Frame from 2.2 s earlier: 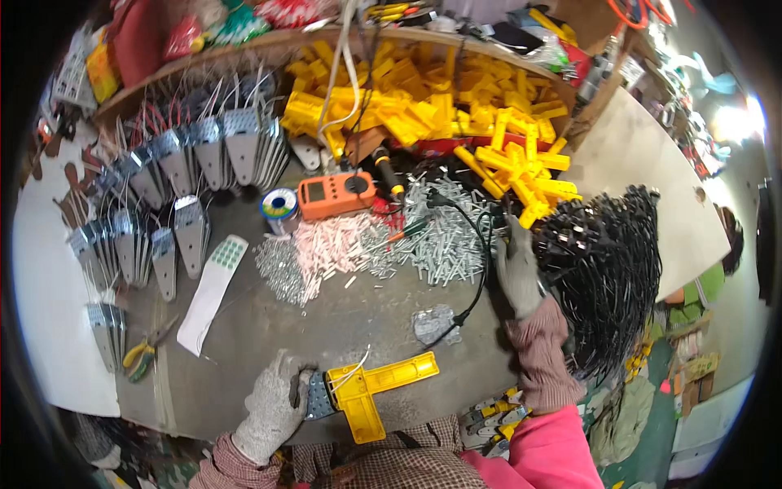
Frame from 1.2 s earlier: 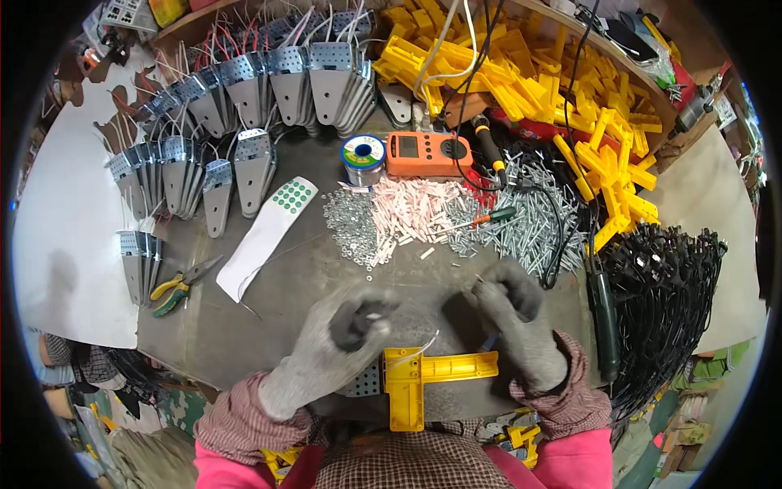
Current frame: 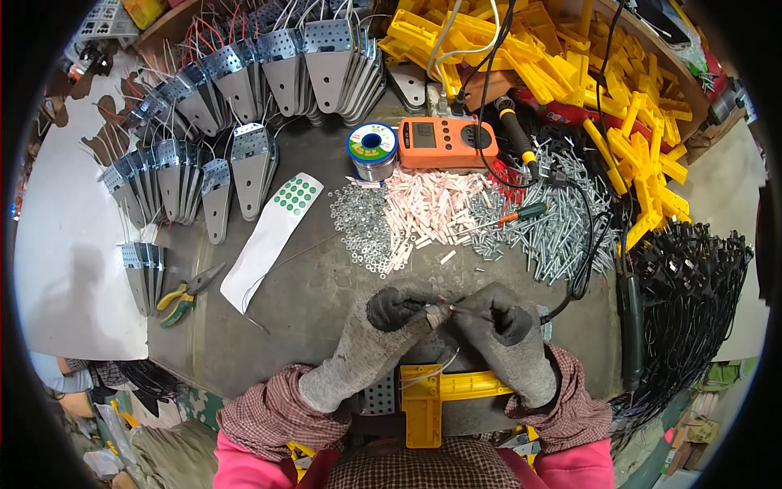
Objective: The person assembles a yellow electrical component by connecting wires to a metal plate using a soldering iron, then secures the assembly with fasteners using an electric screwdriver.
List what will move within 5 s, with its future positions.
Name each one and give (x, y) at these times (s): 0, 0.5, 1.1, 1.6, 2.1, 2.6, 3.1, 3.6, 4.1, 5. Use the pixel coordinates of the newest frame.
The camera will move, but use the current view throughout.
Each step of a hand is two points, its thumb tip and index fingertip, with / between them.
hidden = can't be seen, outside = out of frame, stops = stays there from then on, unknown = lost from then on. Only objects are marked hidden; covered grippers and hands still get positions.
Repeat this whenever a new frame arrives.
black power cord: (583, 260) (583, 262) (583, 260) (578, 262) (574, 265) stops
small white insulating sleeve: (445, 308) (438, 300) (440, 311) (474, 308) (455, 349) (460, 349) hidden hidden hidden hidden
small white insulating sleeve: hidden hidden hidden hidden (427, 302) (434, 317) (455, 307) (474, 298) hidden hidden
left hand: (439, 315)/(440, 301) (429, 317)/(436, 290) (432, 322)/(441, 304) (442, 263)/(435, 247) (423, 310)/(427, 296) (430, 321)/(433, 304) (454, 325)/(460, 311) (446, 308)/(442, 288) (473, 322)/(460, 307) (456, 238)/(427, 233)
right hand: (462, 314)/(461, 308) (457, 323)/(452, 308) (465, 319)/(455, 298) (494, 299)/(488, 292) (470, 335)/(466, 325) (473, 324)/(467, 323) (486, 337)/(469, 297) (475, 322)/(470, 272) (466, 336)/(455, 322) (485, 321)/(470, 311)

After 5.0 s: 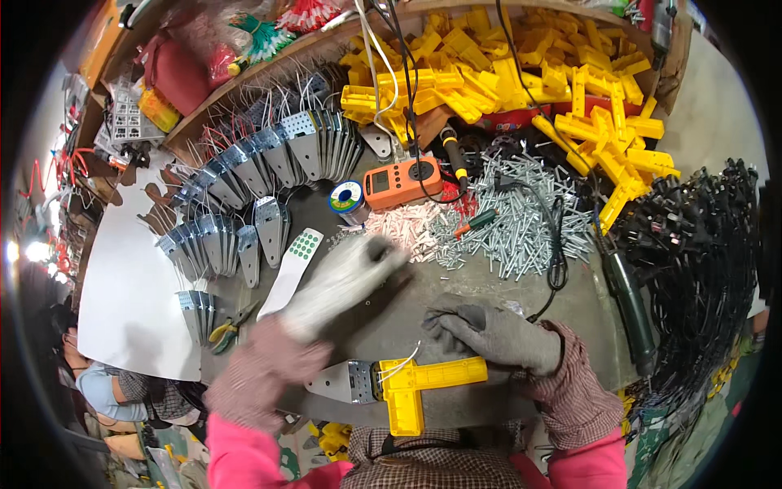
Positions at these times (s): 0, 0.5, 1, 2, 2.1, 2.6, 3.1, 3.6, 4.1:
black power cord: (557, 260) (558, 258) (556, 263) (508, 273) (504, 275) (513, 273) (504, 274) (491, 278) (478, 282)
left hand: (406, 257)/(392, 258) (450, 202)/(440, 202) (442, 298)/(441, 298) (403, 407)/(399, 392) (410, 396)/(403, 378) (390, 377)/(383, 369) (402, 347)/(397, 330) (395, 349)/(395, 337) (394, 354)/(394, 337)
right hand: (441, 322)/(432, 316) (436, 278)/(434, 307) (446, 279)/(453, 280) (417, 370)/(407, 350) (419, 368)/(410, 353) (414, 327)/(422, 332) (414, 330)/(422, 339) (410, 330)/(407, 311) (403, 336)/(409, 333)

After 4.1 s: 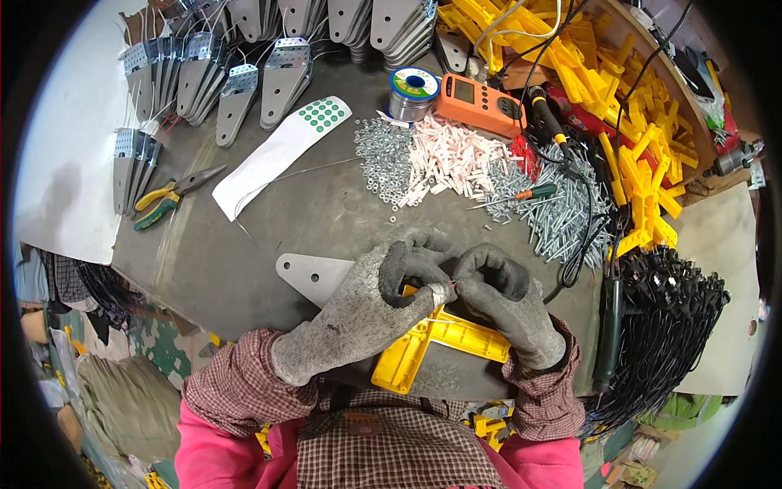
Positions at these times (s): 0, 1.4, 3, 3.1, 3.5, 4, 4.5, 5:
yellow plastic housing with metal plate: (419, 328) (422, 333) (428, 331) (429, 330) (421, 320) (435, 321) (440, 323) (431, 329)
black power cord: (573, 257) (571, 259) (582, 262) (584, 262) (585, 264) (592, 265) (583, 264) (584, 263)
left hand: (441, 299)/(444, 277) (442, 311)/(454, 264) (433, 301)/(462, 246) (434, 303)/(472, 256) (417, 301)/(442, 268) (408, 346)/(424, 331) (428, 321)/(442, 301) (440, 315)/(441, 298)
right hand: (461, 280)/(456, 278) (455, 307)/(455, 303) (464, 303)/(459, 285) (460, 302)/(457, 285) (456, 289)/(456, 279) (454, 294)/(447, 283) (476, 321)/(470, 296) (463, 297)/(454, 287)

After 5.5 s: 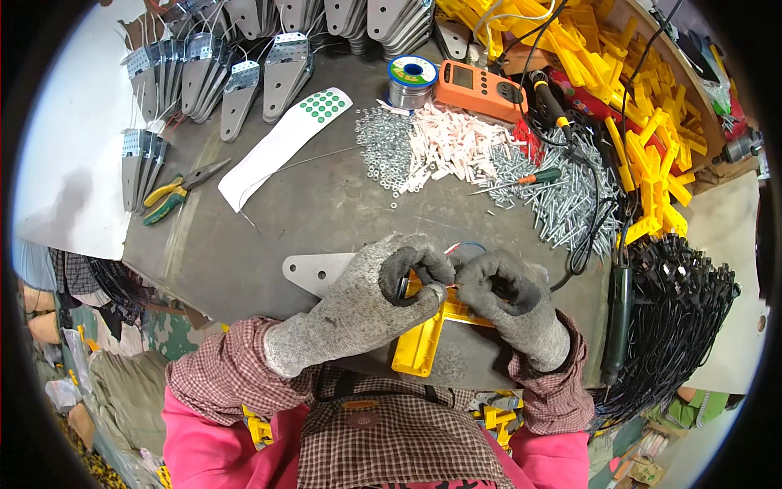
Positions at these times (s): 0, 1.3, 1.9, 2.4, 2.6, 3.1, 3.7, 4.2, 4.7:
yellow plastic housing with metal plate: (430, 315) (427, 307) (431, 319) (435, 319) (431, 315) (436, 309) (440, 308) (436, 300) (436, 300)
black power cord: (584, 248) (585, 248) (584, 247) (583, 248) (583, 249) (585, 249) (591, 246) (536, 302) (536, 302)
black and yellow soldering iron: (552, 106) (552, 106) (552, 106) (552, 106) (552, 106) (552, 106) (552, 106) (544, 112) (555, 180)
strand of solder wire: (319, 156) (319, 156) (319, 156) (319, 156) (319, 156) (319, 156) (319, 156) (380, 194) (437, 231)
left hand: (439, 302)/(442, 277) (431, 305)/(441, 262) (442, 302)/(449, 268) (438, 300)/(473, 267) (444, 296)/(474, 251) (431, 289)/(441, 267) (412, 295)/(454, 266) (373, 258)/(388, 240) (426, 231)/(446, 210)
right hand: (462, 295)/(463, 280) (460, 290)/(457, 280) (457, 291)/(460, 289) (461, 290)/(461, 265) (464, 303)/(465, 283) (461, 297)/(454, 273) (458, 293)/(459, 284) (548, 124)/(545, 102) (575, 151)/(555, 156)

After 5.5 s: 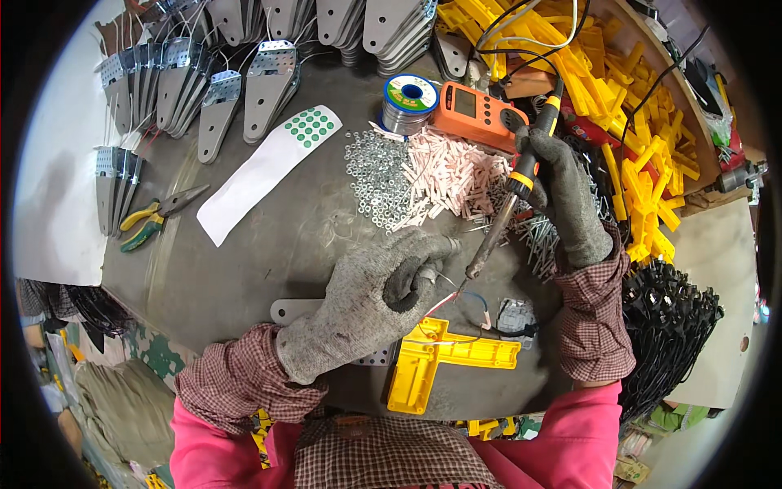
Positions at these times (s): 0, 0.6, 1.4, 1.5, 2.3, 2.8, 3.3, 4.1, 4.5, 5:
yellow plastic housing with metal plate: (424, 346) (424, 346) (424, 346) (424, 346) (424, 346) (424, 346) (439, 352) (442, 362) (437, 344) (435, 343)
black power cord: (519, 336) (519, 336) (519, 336) (519, 336) (519, 336) (519, 336) (519, 336) (592, 289) (577, 285) (576, 284)
black and yellow soldering iron: (522, 180) (519, 176) (546, 229) (544, 230) (544, 233) (556, 230) (601, 174) (551, 135) stops
strand of solder wire: (445, 279) (446, 282) (449, 331) (451, 332) (461, 334) (250, 167) (292, 206) stops
left hand: (425, 275)/(447, 249) (430, 276)/(454, 250) (423, 341)/(461, 299) (422, 340)/(462, 302) (437, 351)/(476, 309) (219, 236)/(238, 220) (419, 364)/(435, 346) (481, 346)/(484, 325) (419, 345)/(429, 318) (412, 339)/(427, 322)
right hand: (525, 155)/(515, 142) (530, 134)/(511, 141) (571, 186)/(548, 195) (567, 189)/(544, 198) (570, 190)/(545, 198) (579, 190)/(556, 195) (611, 193)/(610, 173) (518, 326)/(517, 306) (483, 340)/(474, 334) (475, 330)/(461, 328)

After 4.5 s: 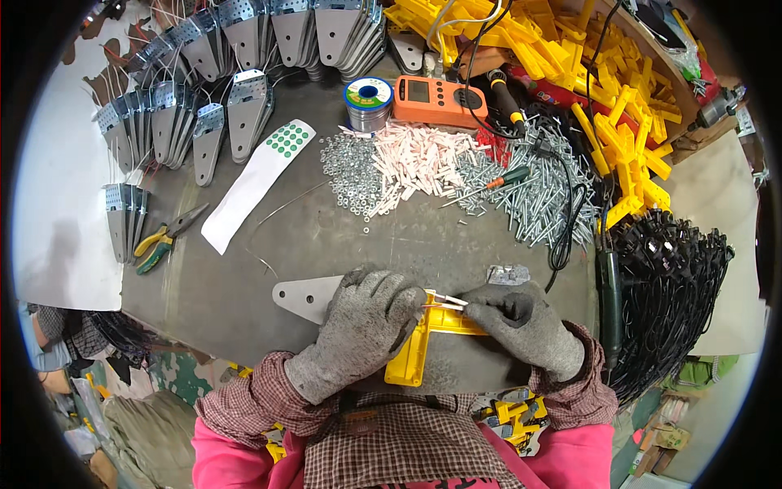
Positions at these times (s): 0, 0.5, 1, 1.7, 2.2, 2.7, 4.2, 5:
yellow plastic housing with metal plate: (428, 318) (426, 317) (431, 312) (434, 312) (387, 279) (391, 276) (395, 295) (391, 292)
black power cord: (563, 242) (561, 242) (569, 245) (570, 244) (523, 282) (523, 282) (581, 221) (544, 233)
small green and orange screwdriver: (496, 183) (496, 183) (496, 183) (496, 183) (504, 181) (455, 287) (484, 197) (484, 197)
left hand: (413, 322)/(417, 295) (406, 318)/(415, 298) (396, 340)/(422, 316) (406, 323)/(429, 296) (374, 328)/(385, 299) (403, 341)/(410, 309) (399, 345)/(401, 295) (381, 335)/(393, 312)
right hand: (473, 309)/(466, 305) (462, 299)/(452, 301) (461, 262)/(458, 263) (449, 265)/(443, 258) (534, 196)/(525, 176) (442, 304)/(458, 291) (525, 283)/(531, 251) (491, 303)/(482, 284)

